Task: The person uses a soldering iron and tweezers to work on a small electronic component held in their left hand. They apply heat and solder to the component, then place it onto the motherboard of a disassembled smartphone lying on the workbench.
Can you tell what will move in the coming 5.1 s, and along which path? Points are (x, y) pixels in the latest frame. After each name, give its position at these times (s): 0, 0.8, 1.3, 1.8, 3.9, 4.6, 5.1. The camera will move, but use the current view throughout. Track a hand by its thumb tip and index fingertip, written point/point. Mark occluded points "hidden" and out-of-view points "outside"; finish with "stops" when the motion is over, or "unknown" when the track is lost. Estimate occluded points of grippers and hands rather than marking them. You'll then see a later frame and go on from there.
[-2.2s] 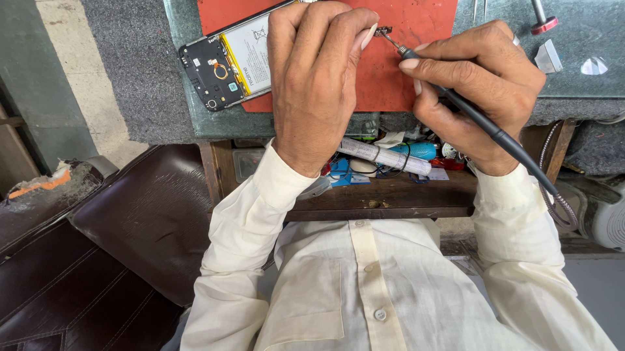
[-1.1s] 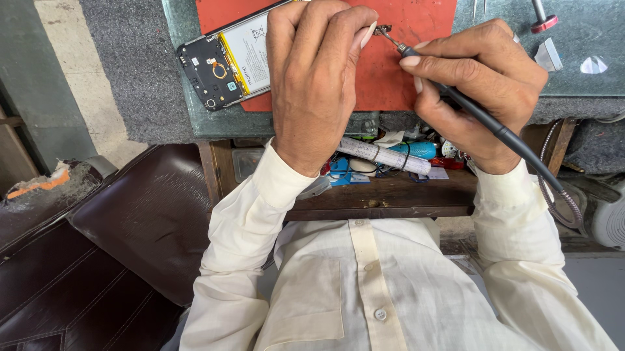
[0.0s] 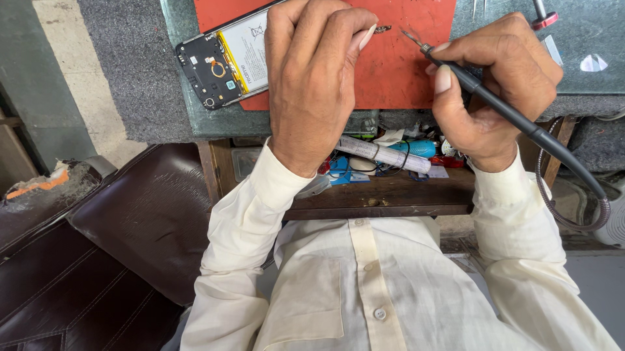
black soldering iron: (503, 108) (523, 108) (530, 107) (557, 124) hidden hidden hidden
small circuit board: (380, 29) (387, 28) (397, 23) (392, 34) (382, 58) (399, 44) (410, 46)
left hand: (363, 36)/(366, 22) (372, 33)/(377, 13) (383, 42)/(393, 7) (375, 50)/(397, 10) (371, 39)/(368, 19) (371, 43)/(353, 33) (376, 48)/(358, 39)
right hand: (449, 69)/(450, 59) (479, 46)/(481, 38) (494, 38)/(509, 30) (529, 33)/(538, 24) outside (403, 47)/(434, 35) (410, 44)/(437, 36)

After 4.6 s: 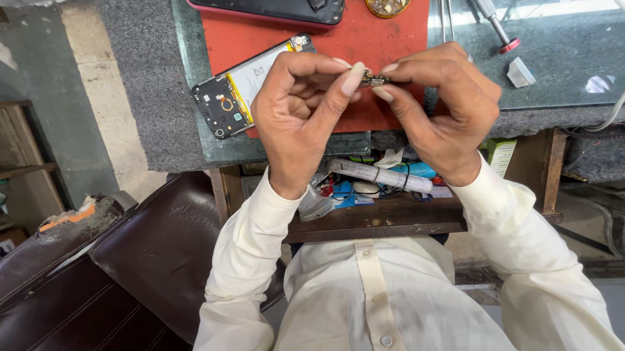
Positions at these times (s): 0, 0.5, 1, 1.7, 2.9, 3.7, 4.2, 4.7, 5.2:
metal tweezers: (445, 14) (445, 14) (445, 14) (445, 14) hidden outside outside outside outside
small circuit board: (373, 80) (382, 81) (384, 81) (370, 79) (375, 67) stops
left hand: (351, 81)/(337, 75) (357, 85)/(341, 79) (358, 84)/(345, 79) (364, 71)/(360, 57) (361, 69)/(362, 56) (369, 71)/(369, 51) (371, 72)/(370, 14) (369, 72)/(369, 15) (370, 71)/(371, 21)
right hand: (377, 82)/(398, 72) (383, 80)/(402, 72) (386, 80)/(404, 74) (404, 72)/(419, 64) outside outside outside outside outside

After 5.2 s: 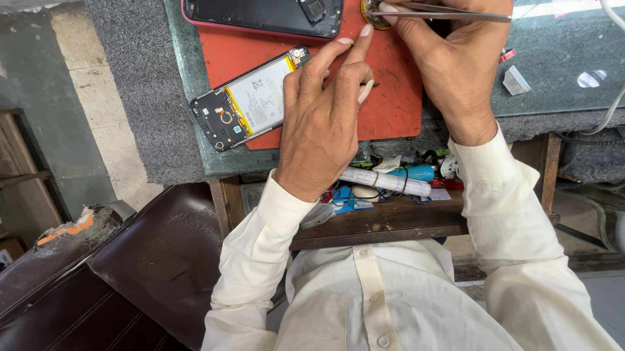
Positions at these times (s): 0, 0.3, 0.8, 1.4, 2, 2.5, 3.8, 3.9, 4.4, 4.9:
metal tweezers: (441, 14) (481, 19) (439, 28) (439, 38) (437, 41) (435, 50) (432, 64) (434, 64) (434, 61) (425, 42)
small circuit board: (375, 85) (365, 79) (347, 68) (348, 65) (346, 67) (345, 69) (341, 70) (342, 70) (343, 67) (347, 66)
left hand: (369, 86)/(370, 40) (358, 85)/(355, 72) (333, 72)/(322, 67) (334, 72)/(320, 67) (331, 73)/(317, 66) (328, 73)/(316, 64) (322, 73)/(311, 65) (323, 73)/(312, 64) (324, 73)/(313, 63) (332, 74)/(319, 68)
right hand: (397, 9)/outside (420, 14)/(445, 3) (412, 45)/(432, 13) (398, 53)/(415, 35) (395, 55)/(410, 38) (390, 64)/(411, 42) (384, 64)/(401, 63) (383, 64)/(401, 65) (386, 71)/(406, 59) (395, 60)/(429, 30)

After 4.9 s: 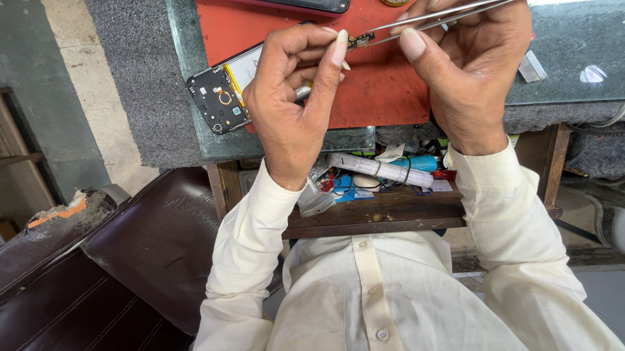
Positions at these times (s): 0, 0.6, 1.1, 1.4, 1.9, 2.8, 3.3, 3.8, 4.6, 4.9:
black soldering iron: hidden hidden hidden hidden hidden hidden hidden hidden (510, 107) (484, 120)
metal tweezers: (447, 15) (448, 12) (448, 14) (448, 17) (453, 24) (481, 12) (490, 1) stops
small circuit board: (357, 41) (357, 43) (357, 43) (357, 43) (356, 44) (377, 55) (382, 68) (381, 68) (377, 56) (377, 55)
right hand: (409, 36)/(449, 3) (408, 34)/outside (407, 34)/outside (405, 37)/(437, 11) (401, 39)/(429, 21) (509, 38)/(510, 30) outside/(624, 3) outside (437, 81)/(442, 65) (419, 84)/(429, 70)

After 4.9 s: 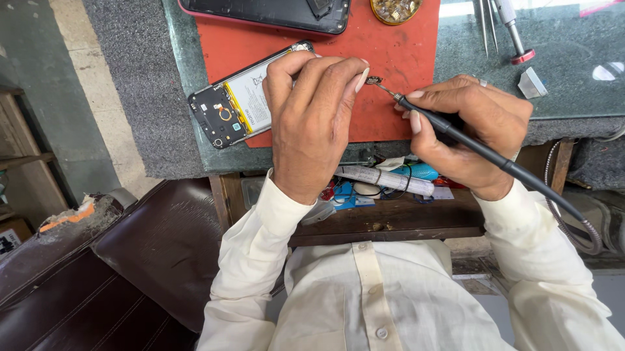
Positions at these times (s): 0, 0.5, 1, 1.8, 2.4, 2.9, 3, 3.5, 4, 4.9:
black soldering iron: (477, 146) (474, 147) (471, 148) (471, 145) (472, 147) (470, 146) (469, 147) (466, 153) (459, 157) (469, 151)
right hand: (414, 108)/(423, 96) (410, 107)/(420, 96) (407, 109)/(418, 99) (406, 106)/(416, 96) (407, 107)/(418, 97) (409, 108)/(415, 99) (408, 110)/(413, 99) (407, 116)/(408, 104) (404, 117)/(403, 107) (417, 109)/(421, 101)

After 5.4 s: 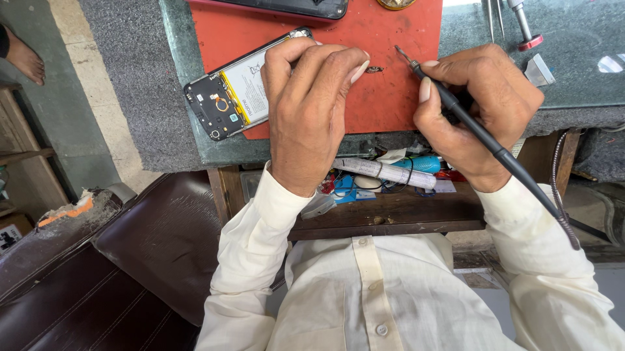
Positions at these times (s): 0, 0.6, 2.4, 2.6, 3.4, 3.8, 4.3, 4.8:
black soldering iron: (478, 132) (458, 149) hidden hidden hidden hidden hidden hidden
small circuit board: (372, 69) (373, 70) (377, 75) (380, 75) (378, 79) (382, 66) (394, 55) (414, 46)
opened smartphone with exposed battery: (247, 86) (247, 86) (247, 86) (247, 86) (247, 86) (247, 86) (264, 81) (313, 106)
left hand: (356, 75)/(362, 57) (359, 74)/(361, 58) (368, 74)/(365, 62) (369, 74)/(366, 60) (365, 69)/(365, 51) (350, 62)/(346, 42) (291, 105)/(251, 44) (337, 108)/(309, 87)
right hand: (431, 85)/(440, 80) (421, 98)/(432, 92) unknown

